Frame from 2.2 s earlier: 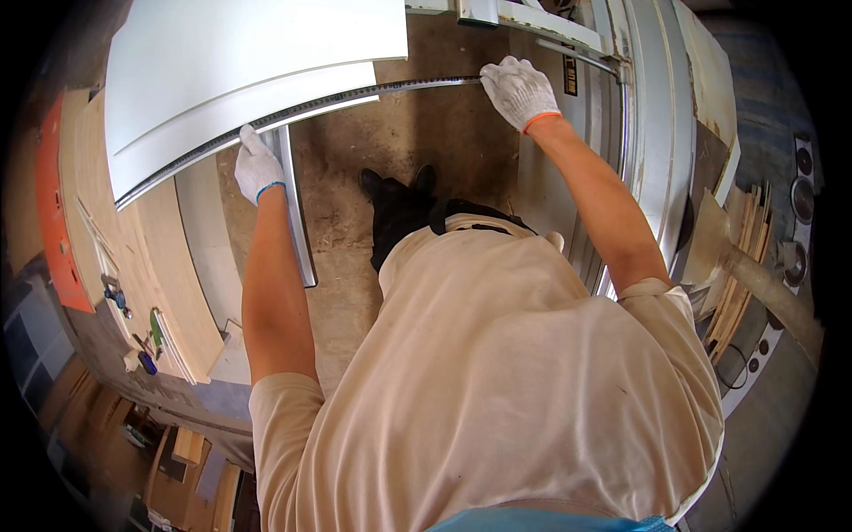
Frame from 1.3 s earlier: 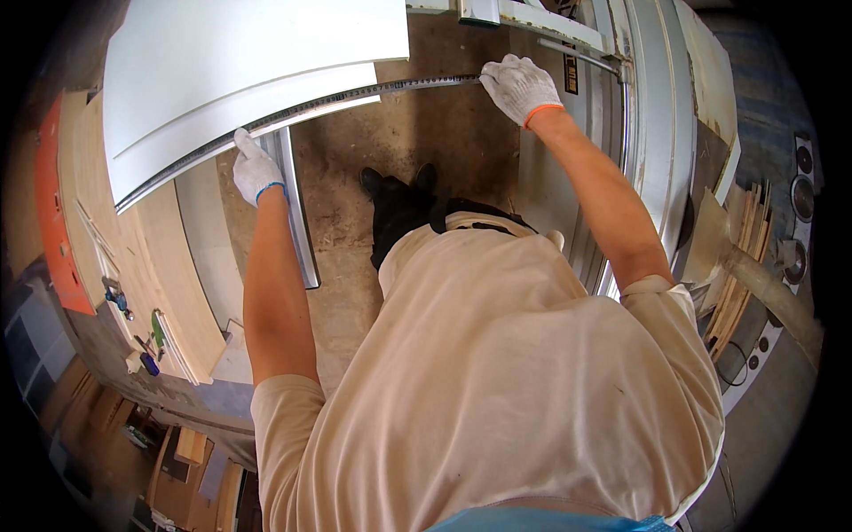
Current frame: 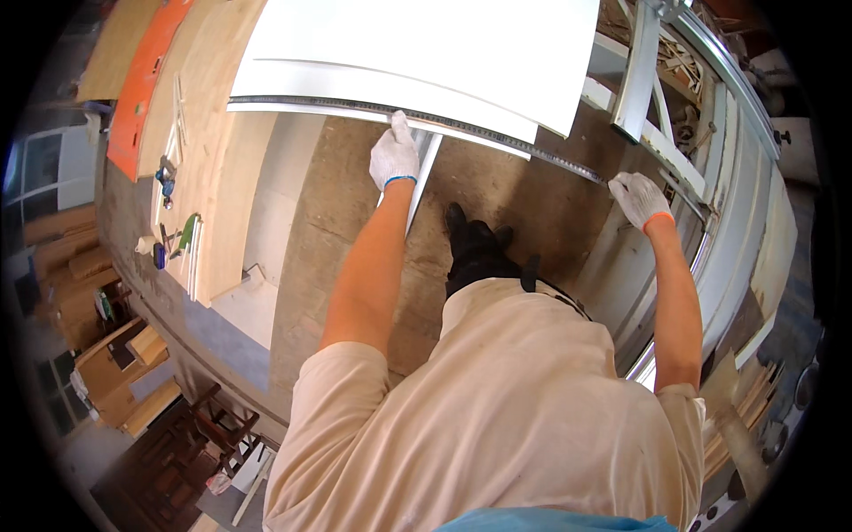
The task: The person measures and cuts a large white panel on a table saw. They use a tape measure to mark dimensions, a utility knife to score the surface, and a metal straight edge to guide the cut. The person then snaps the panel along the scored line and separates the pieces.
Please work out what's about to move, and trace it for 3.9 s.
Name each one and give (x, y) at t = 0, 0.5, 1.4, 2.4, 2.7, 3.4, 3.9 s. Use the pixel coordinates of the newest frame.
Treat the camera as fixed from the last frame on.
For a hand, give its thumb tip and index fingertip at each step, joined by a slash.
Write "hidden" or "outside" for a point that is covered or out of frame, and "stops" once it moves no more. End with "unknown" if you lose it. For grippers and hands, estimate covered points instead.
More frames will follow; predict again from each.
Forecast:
red tape measure: (622, 190) (610, 180) (614, 178) (638, 177) (648, 186) (642, 160) (641, 163)
right hand: (614, 183)/(619, 186) (607, 175)/(613, 184) (610, 175)/(613, 173) (626, 160)/(634, 169) (638, 168)/(644, 176) (640, 156)/(642, 157) (640, 157)/(641, 157)

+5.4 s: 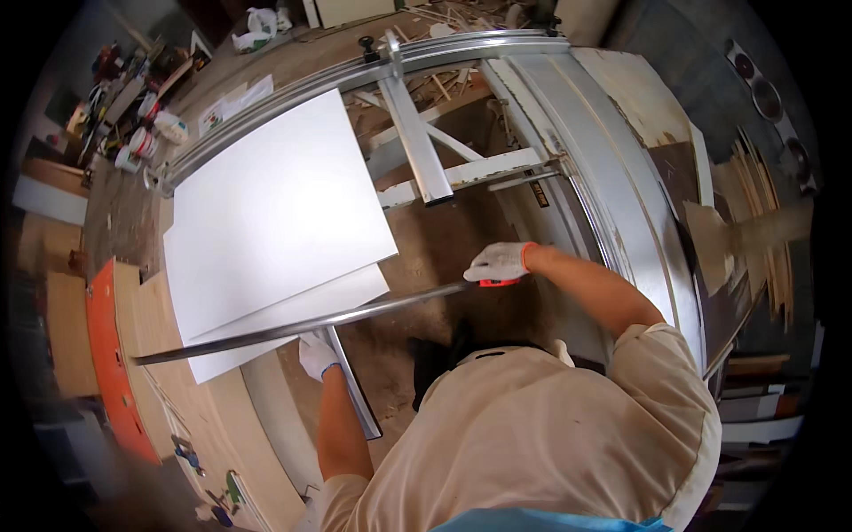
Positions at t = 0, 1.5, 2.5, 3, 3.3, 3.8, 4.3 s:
red tape measure: (495, 277) (659, 416) (676, 394) stops
metal sliding saw table: (612, 193) (612, 193) (638, 276) (627, 278) (618, 286) (643, 235) (647, 220)
left hand: (301, 326)/(309, 334) (417, 309)/(403, 305) (502, 132)/(477, 144) (512, 140)/(484, 152) (514, 143)/(479, 147) (521, 168)/(502, 166) (540, 187)/(520, 172)
right hand: (469, 276)/(489, 282) (667, 388)/(677, 388) (542, 473)/(530, 467) (600, 493)/(576, 484) (577, 486)/(563, 475) (585, 398)/(574, 405) (613, 388)/(603, 396)

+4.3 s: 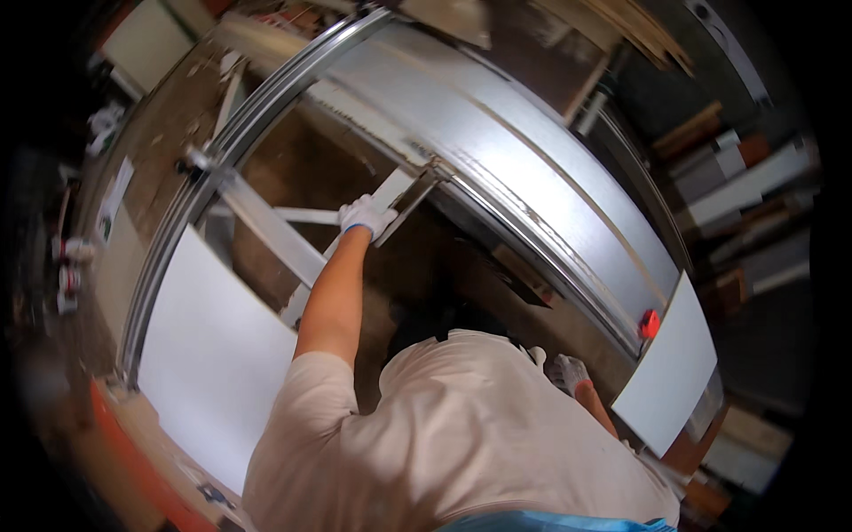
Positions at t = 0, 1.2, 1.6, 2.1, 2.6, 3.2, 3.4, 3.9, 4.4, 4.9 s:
large white panel: (674, 370) (674, 370) (674, 370) (677, 374) (687, 381) (670, 347) (638, 310) (480, 223) (417, 146) (407, 140)
metal sliding saw table: (532, 180) (567, 183) (589, 213) (555, 199) stops
left hand: (392, 213)/(369, 203) (383, 211)/(358, 195) (368, 199)/(350, 183) (596, 340)/(590, 329) (645, 354)/(636, 351) (624, 331)/(605, 328) (540, 322)/(522, 323) (357, 325)/(373, 322) (345, 275)/(356, 273) (353, 268)/(360, 269)
right hand: (560, 355)/(554, 363) (546, 388)/(543, 396) (592, 410)/(579, 409) (634, 421)/(628, 402) (639, 417)/(636, 404) (652, 406)/(646, 390) (664, 377)/(654, 358) (633, 221)/(609, 207) (556, 113)/(534, 118) (535, 130)/(545, 150)

